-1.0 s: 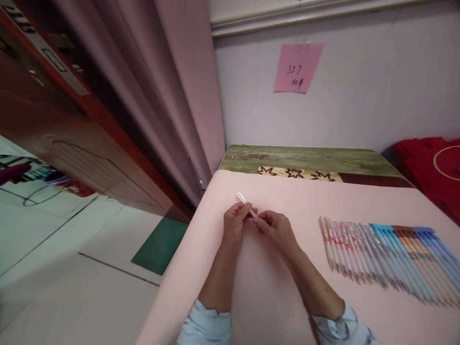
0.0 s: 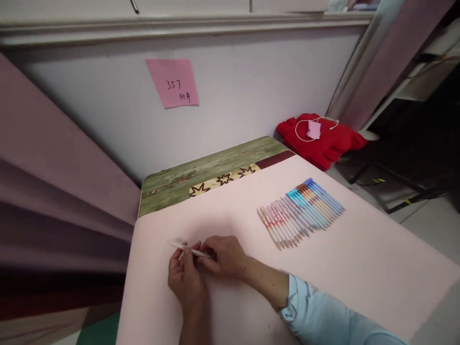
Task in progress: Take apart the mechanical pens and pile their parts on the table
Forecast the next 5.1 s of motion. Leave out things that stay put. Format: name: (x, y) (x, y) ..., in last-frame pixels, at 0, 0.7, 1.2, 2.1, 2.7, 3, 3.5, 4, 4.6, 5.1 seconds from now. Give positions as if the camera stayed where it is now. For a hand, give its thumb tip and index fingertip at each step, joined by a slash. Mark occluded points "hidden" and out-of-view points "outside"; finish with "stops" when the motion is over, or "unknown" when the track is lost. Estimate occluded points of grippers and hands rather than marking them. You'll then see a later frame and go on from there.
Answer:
white and pink pen: (190, 250) (245, 244) (271, 237) (273, 232) (281, 239) (281, 239) hidden hidden (276, 238) (274, 266)
left hand: (189, 248)/(185, 245) (208, 260)/(204, 255) (272, 232)/(259, 231) (276, 235)/(268, 228) (279, 287)/(273, 288) (276, 333)/(270, 334) (278, 326)/(229, 287) (254, 289)/(222, 240) (243, 335)/(237, 312) (246, 339)/(241, 320)
right hand: (201, 260)/(203, 254) (252, 255)/(254, 254) (317, 242)/(321, 253) (347, 256)/(351, 268) (360, 274)/(357, 281) (329, 303)/(334, 311) unknown

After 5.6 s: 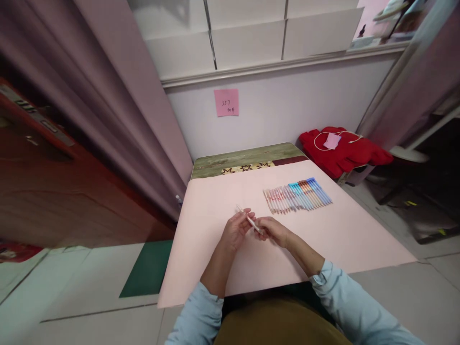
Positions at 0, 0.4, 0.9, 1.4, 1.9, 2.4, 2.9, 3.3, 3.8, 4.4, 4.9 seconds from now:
white and pink pen: (250, 220) (248, 219) (242, 216) (233, 207) (226, 196) (228, 194) (226, 193) (226, 193) (214, 195) (212, 193) (215, 196)
left hand: (247, 211)/(249, 210) (244, 210)/(244, 212) (240, 209)/(239, 210) (229, 203)/(229, 203) (223, 193)/(223, 192) (225, 190)/(225, 190) (224, 190)/(224, 190) (222, 190)/(222, 190) (214, 192)/(212, 193) (218, 191)/(216, 193) (219, 195)/(216, 197)
right hand: (255, 223)/(256, 233) (251, 214)/(247, 227) (246, 216)/(247, 223) (240, 205)/(241, 215) (232, 199)/(234, 198) (235, 194)/(235, 200) (236, 193)/(237, 197) (236, 196)/(238, 196) (236, 197)/(240, 193) (237, 200)/(237, 202) (235, 200)/(237, 198)

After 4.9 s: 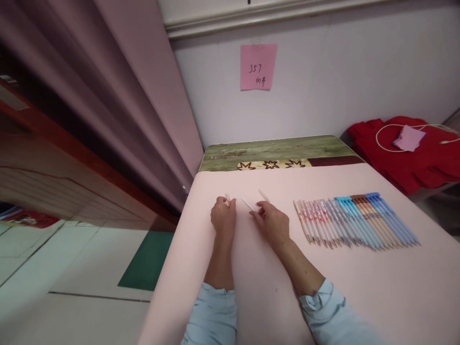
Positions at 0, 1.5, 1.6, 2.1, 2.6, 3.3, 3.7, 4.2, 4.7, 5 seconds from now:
white pen refill: (249, 205) (243, 219) stops
bunch of pink and white pens: (319, 222) (319, 218) (318, 216) (318, 218) (313, 217) (298, 211) (313, 213) (265, 206) (284, 202) (290, 194)
left hand: (233, 199)/(229, 201) (229, 195)/(228, 195) (229, 195)/(228, 195) (229, 195)/(228, 194) (228, 195)/(228, 194) (229, 195)/(227, 194) (229, 193)/(229, 192) (262, 201)/(256, 200) (258, 197)/(255, 200) (252, 193)/(249, 197)
right hand: (254, 211)/(258, 207) (335, 220)/(345, 219) (333, 219)/(345, 219) (329, 217)/(341, 216) (317, 216)/(337, 213) (298, 224)/(309, 214) (299, 213)/(299, 212) (257, 213)/(257, 206) (275, 205)/(277, 206) (290, 203)/(297, 198)

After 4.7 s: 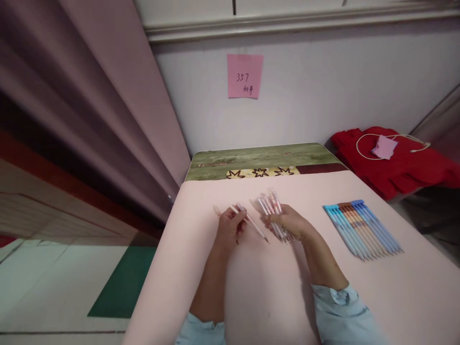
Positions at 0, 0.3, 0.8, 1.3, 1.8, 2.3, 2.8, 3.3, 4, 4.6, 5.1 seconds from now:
bunch of pink and white pens: (275, 216) (281, 206) (282, 215) (286, 216) stops
white and pink pen: (254, 224) (249, 221) (247, 222) (238, 211) (240, 211) (238, 208) (239, 207) (239, 209) (227, 210) hidden hidden
white and pink pen: (244, 212) (238, 209) (238, 208) (238, 206) (244, 205) (249, 206) (251, 203) (253, 200) (255, 199) (252, 200) (237, 208)
left hand: (248, 211)/(245, 214) (242, 208)/(239, 211) (242, 208)/(239, 211) (242, 208)/(239, 210) (233, 206)/(234, 204) (234, 205)/(233, 201) (236, 205)/(233, 204) (237, 204)/(235, 209) (230, 203)/(231, 219) (232, 209)/(229, 209) (231, 205)/(236, 209)
right hand: (266, 218)/(268, 218) (281, 215)/(288, 209) (287, 202)/(289, 202) (253, 215)/(254, 216) (248, 216)/(250, 226) (250, 216)/(254, 223) (251, 210)/(251, 211) (252, 208)/(253, 206) (254, 208)/(255, 204) (255, 205)/(254, 206) (245, 209)/(244, 220)

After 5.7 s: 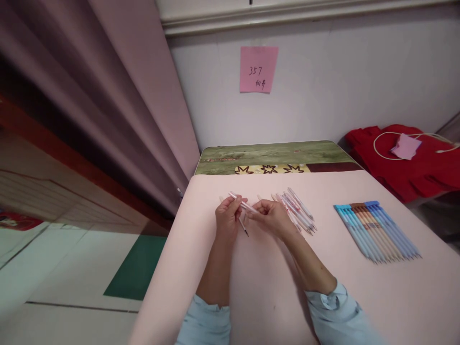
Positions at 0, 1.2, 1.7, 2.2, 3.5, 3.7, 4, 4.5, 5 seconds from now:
white and pink pen: (245, 204) (245, 201) (226, 198) (231, 200) hidden hidden hidden hidden hidden
translucent pen grip: hidden hidden (265, 198) (275, 201) hidden hidden hidden hidden hidden
left hand: (241, 198)/(241, 199) (239, 197)/(238, 197) (232, 197)/(231, 199) (235, 203)/(233, 207) (250, 198)/(251, 193) (244, 196)/(245, 196) (245, 199)/(244, 196) (240, 196)/(238, 196) (239, 196)/(237, 195)
right hand: (248, 213)/(253, 215) (259, 199)/(260, 215) (267, 201)/(271, 201) (273, 206)/(278, 211) (263, 204)/(263, 214) (256, 207)/(256, 220) (254, 209)/(256, 216) (253, 207)/(258, 209) (256, 201)/(258, 214)

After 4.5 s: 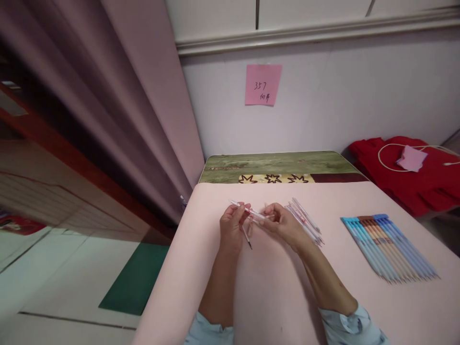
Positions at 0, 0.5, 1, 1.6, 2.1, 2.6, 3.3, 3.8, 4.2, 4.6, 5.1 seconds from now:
white and pink pen: (251, 212) (251, 211) (251, 211) (238, 206) (242, 207) (242, 207) hidden hidden hidden hidden hidden
white and pink pen: hidden hidden hidden hidden hidden (289, 209) (254, 212) (251, 210) (249, 208) (252, 209) (239, 206)
left hand: (245, 206)/(243, 206) (244, 205)/(242, 205) (245, 205)/(243, 205) (242, 208)/(237, 208) (232, 213)/(232, 207) (237, 209)/(235, 204) (254, 207)/(252, 209) (248, 204)/(246, 206) (247, 204)/(246, 205) (246, 204)/(245, 206) (233, 202)/(233, 204)
right hand: (259, 218)/(263, 220) (262, 212)/(264, 225) (265, 208)/(266, 225) (268, 217)/(273, 219) (287, 232)/(297, 230) (291, 216)/(296, 224) (258, 224)/(266, 224) (259, 219)/(263, 215) (261, 214)/(263, 219) (259, 218)/(267, 216) (265, 215)/(272, 215)

